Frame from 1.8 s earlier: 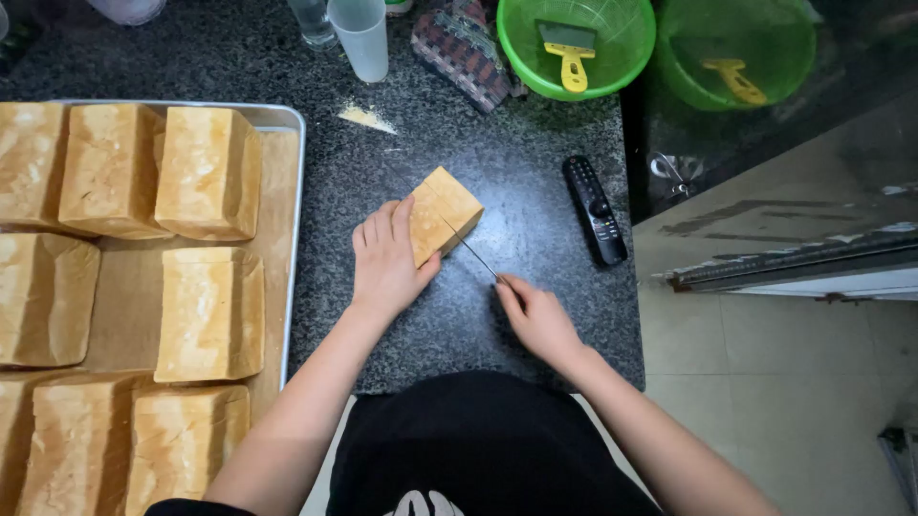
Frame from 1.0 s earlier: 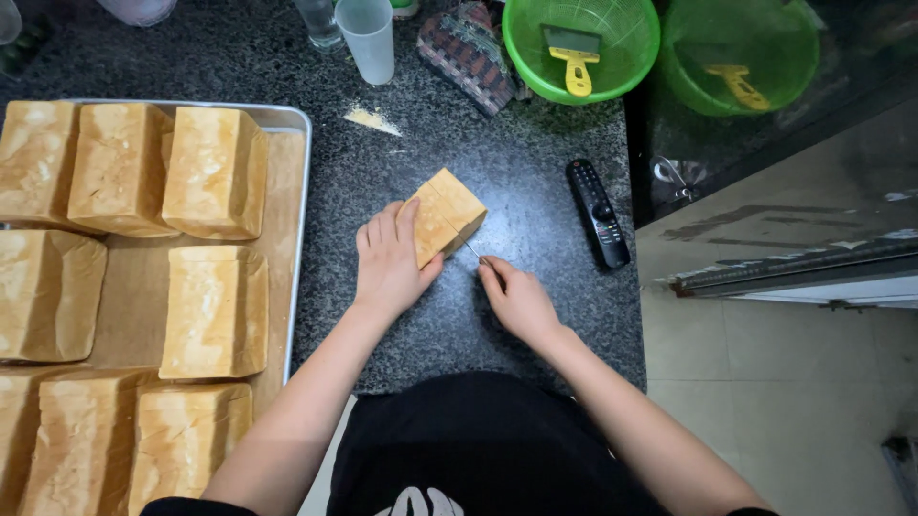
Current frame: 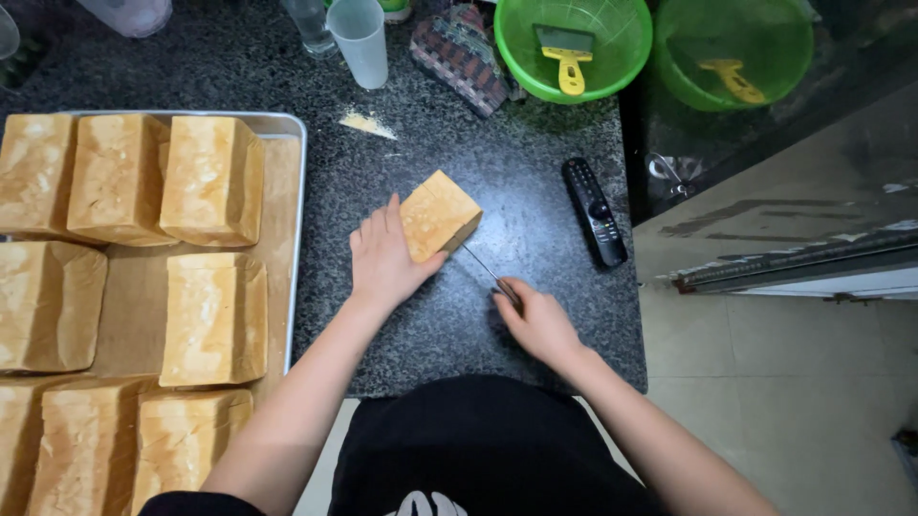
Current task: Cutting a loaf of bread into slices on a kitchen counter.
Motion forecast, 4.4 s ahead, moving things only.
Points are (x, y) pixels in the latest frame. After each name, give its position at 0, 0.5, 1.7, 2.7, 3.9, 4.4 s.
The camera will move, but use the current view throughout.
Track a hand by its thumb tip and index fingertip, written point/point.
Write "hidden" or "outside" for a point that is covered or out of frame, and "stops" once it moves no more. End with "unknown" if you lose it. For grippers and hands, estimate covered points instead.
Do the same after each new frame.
long bread knife: (480, 262) (468, 253) (464, 246) (465, 248) (470, 254) (480, 267)
right hand: (498, 298)/(502, 281) (477, 283)/(481, 265) (479, 284)/(484, 269) (469, 273)/(477, 254) (476, 280)/(481, 263) (510, 304)/(506, 284)

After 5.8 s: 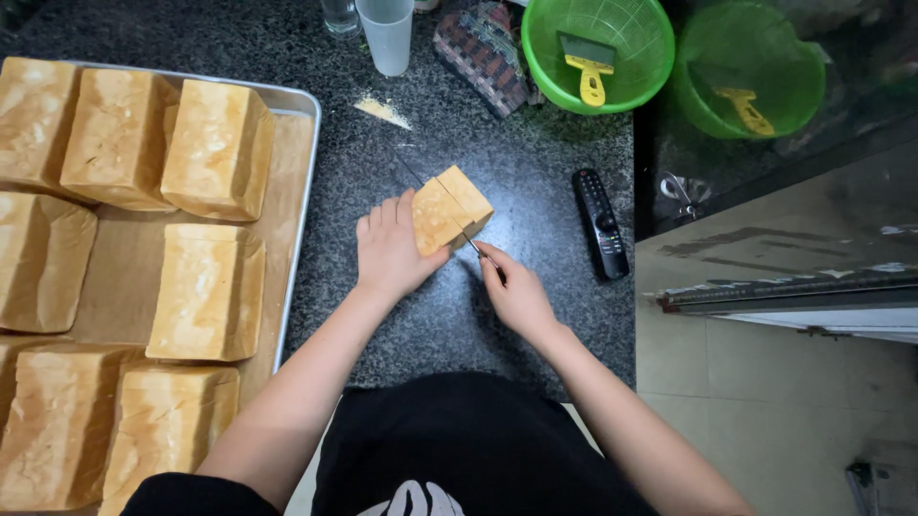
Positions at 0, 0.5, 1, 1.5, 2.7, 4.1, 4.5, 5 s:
long bread knife: (469, 241) (493, 274) (468, 243) (492, 275) (477, 254) (492, 269) (484, 263) (482, 255)
left hand: (444, 251)/(408, 189) (445, 253)/(409, 189) (444, 253)/(407, 189) (445, 254)/(409, 189) (449, 256)/(411, 192) (444, 255)/(399, 195) (425, 274)/(368, 212) (423, 274)/(382, 223)
right hand: (483, 262)/(478, 244) (522, 324)/(519, 304) (479, 261)/(477, 244) (525, 327)/(522, 307) (498, 285)/(497, 267) (512, 315)/(514, 295) (507, 299)/(508, 288) (512, 298)/(511, 285)

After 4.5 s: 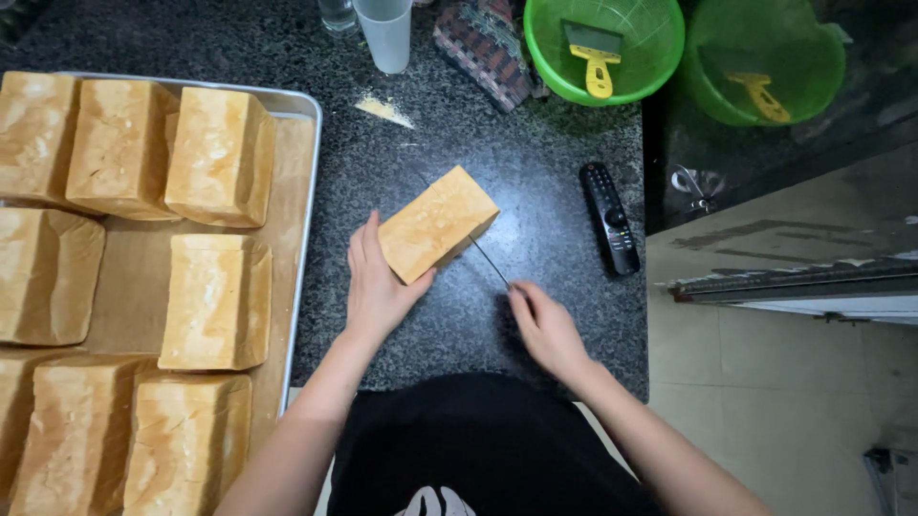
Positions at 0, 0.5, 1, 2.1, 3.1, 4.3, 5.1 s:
long bread knife: (489, 261) (488, 253) (489, 247) (482, 235) (483, 237) (507, 261) (489, 242)
left hand: (430, 273)/(371, 213) (428, 273)/(385, 223) (429, 281)/(392, 241) stops
right hand: (514, 297)/(514, 286) (518, 297)/(517, 283) (514, 285)/(514, 273) (488, 251)/(487, 240) (492, 255)/(505, 241) (544, 309)/(536, 301) (509, 270)/(505, 259)

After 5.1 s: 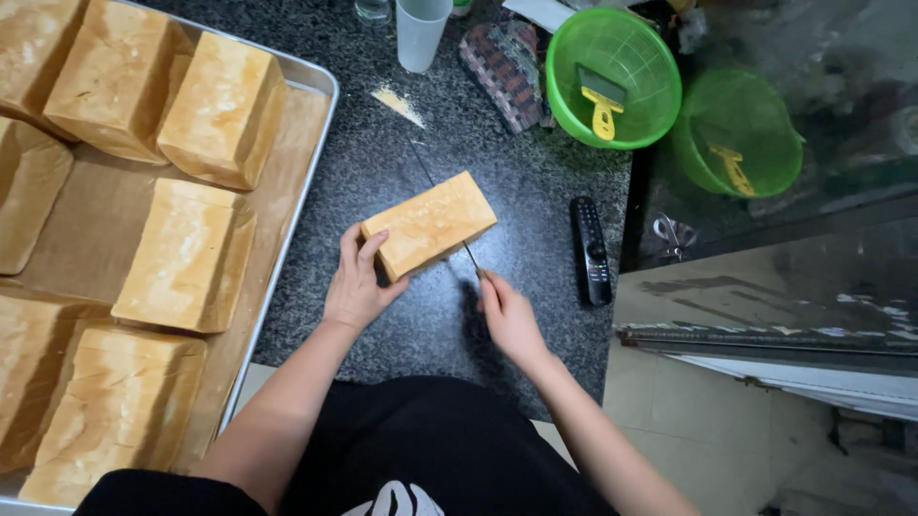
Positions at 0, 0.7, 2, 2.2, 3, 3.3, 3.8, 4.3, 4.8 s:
long bread knife: (469, 254) (468, 247) (481, 276) (487, 288) (482, 280) (484, 284) (472, 252) (484, 281) (471, 250)
right hand: (484, 284)/(480, 273) (476, 264)/(475, 254) (502, 326)/(499, 312) (512, 347)/(509, 334) (504, 334)/(501, 323) (507, 338)/(504, 329) (480, 275)/(474, 270) (509, 336)/(504, 332) (480, 274)/(474, 277)

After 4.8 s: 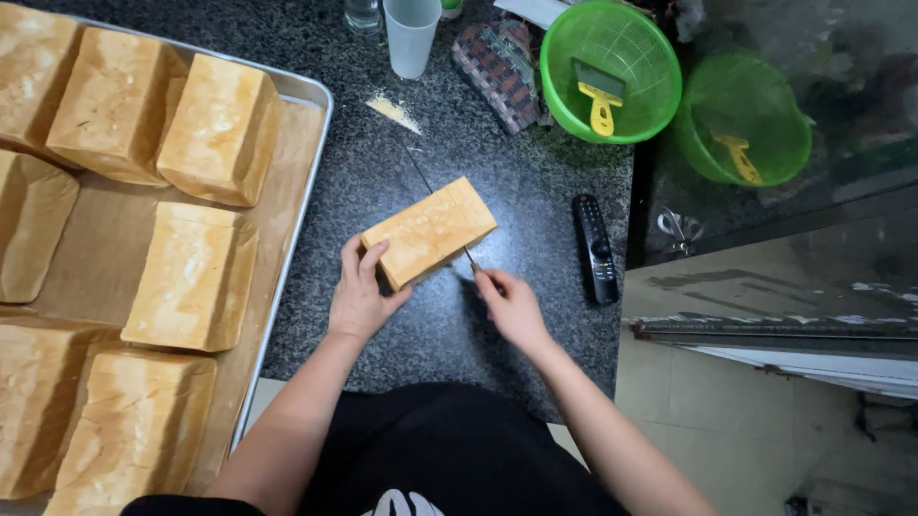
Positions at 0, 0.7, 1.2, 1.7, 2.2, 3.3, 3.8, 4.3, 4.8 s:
long bread knife: (468, 254) (475, 265) (476, 267) (470, 255) (488, 285) (491, 292) (468, 255) (484, 282) (469, 260)
left hand: (409, 288)/(380, 241) (408, 289)/(381, 243) (409, 288)/(382, 242) (411, 289)/(380, 243) (415, 282)/(398, 231) (441, 266)/(431, 214) stops
right hand: (478, 278)/(473, 280) (492, 296)/(490, 292) (502, 314)/(500, 309) (486, 285)/(487, 277) (512, 342)/(511, 330) (521, 355)/(520, 335) (476, 274)/(475, 260) (513, 342)/(510, 323) (488, 297)/(486, 281)

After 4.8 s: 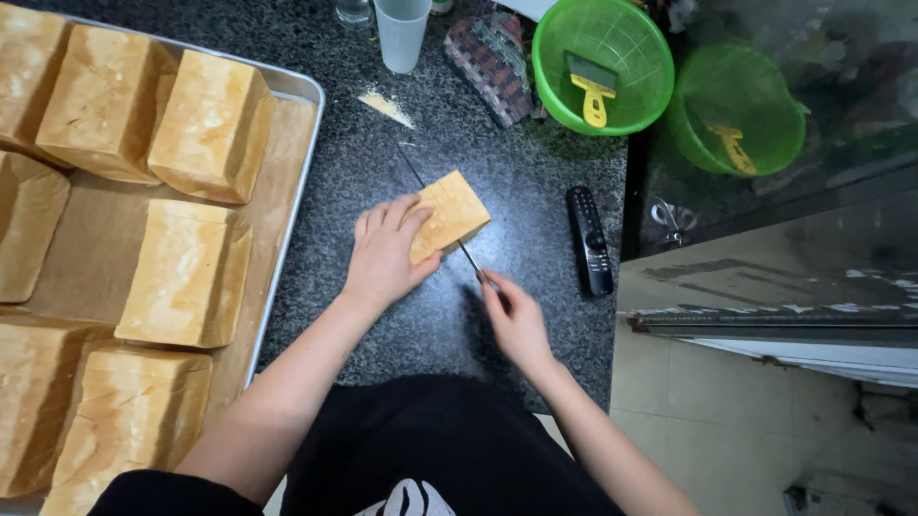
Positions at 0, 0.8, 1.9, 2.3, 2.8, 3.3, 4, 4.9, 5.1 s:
long bread knife: (466, 254) (463, 249) (469, 260) (472, 264) (467, 254) (468, 258) (485, 285) (484, 288) (477, 272)
right hand: (485, 291)/(483, 274) (471, 267)/(472, 252) (497, 313)/(497, 295) (500, 313)/(499, 297) (491, 300)/(491, 283) (490, 298)/(490, 281) (510, 343)/(510, 324) (514, 347)/(513, 327) (496, 314)/(495, 296)

